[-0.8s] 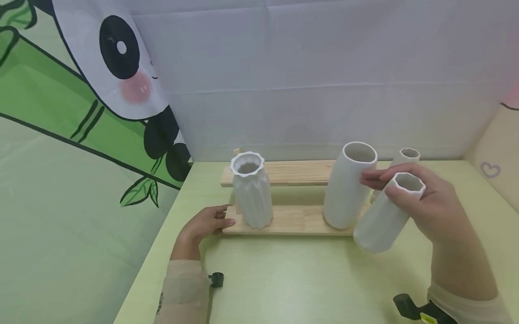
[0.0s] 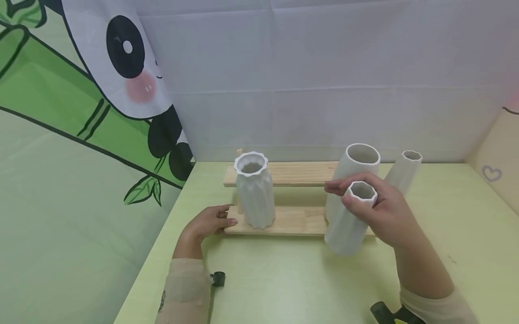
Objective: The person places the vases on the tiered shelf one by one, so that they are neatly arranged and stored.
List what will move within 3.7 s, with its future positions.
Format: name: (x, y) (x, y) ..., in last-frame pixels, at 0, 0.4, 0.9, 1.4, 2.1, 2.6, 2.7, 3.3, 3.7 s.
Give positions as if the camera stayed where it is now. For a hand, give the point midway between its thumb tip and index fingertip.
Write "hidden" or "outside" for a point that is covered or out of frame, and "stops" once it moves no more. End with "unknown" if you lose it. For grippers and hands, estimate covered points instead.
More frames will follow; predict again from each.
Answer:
slim white faceted vase: (351, 220) (342, 220) (324, 218) (309, 207) (297, 188) (293, 173) (293, 169) (283, 151) (276, 148)
right hand: (334, 195) (325, 195) (304, 193) (289, 181) (276, 157) (273, 140) (273, 135) (265, 116) (257, 113)

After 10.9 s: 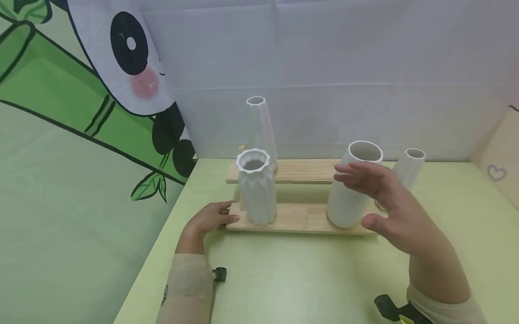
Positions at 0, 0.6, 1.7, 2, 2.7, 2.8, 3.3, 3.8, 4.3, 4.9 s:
slim white faceted vase: (404, 176) (404, 176) (404, 176) (404, 176) (399, 181) (400, 181) (413, 166) (419, 162) (422, 161) (429, 158)
right hand: (347, 191) (406, 163) (416, 139) (403, 145) (392, 154) (394, 155) (404, 145) (407, 142) (408, 142) (415, 139)

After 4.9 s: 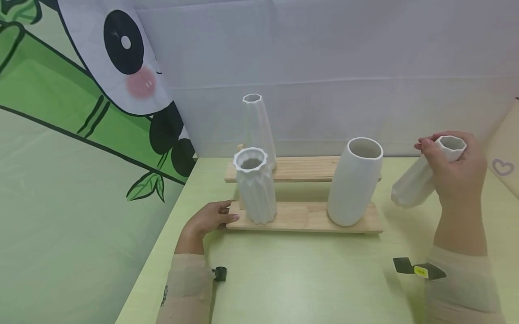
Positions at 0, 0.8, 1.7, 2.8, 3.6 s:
slim white faceted vase: (423, 174) (430, 173) (431, 157) (408, 136) (378, 130)
right hand: (419, 141) (430, 140) (432, 120) (397, 102) (363, 101)

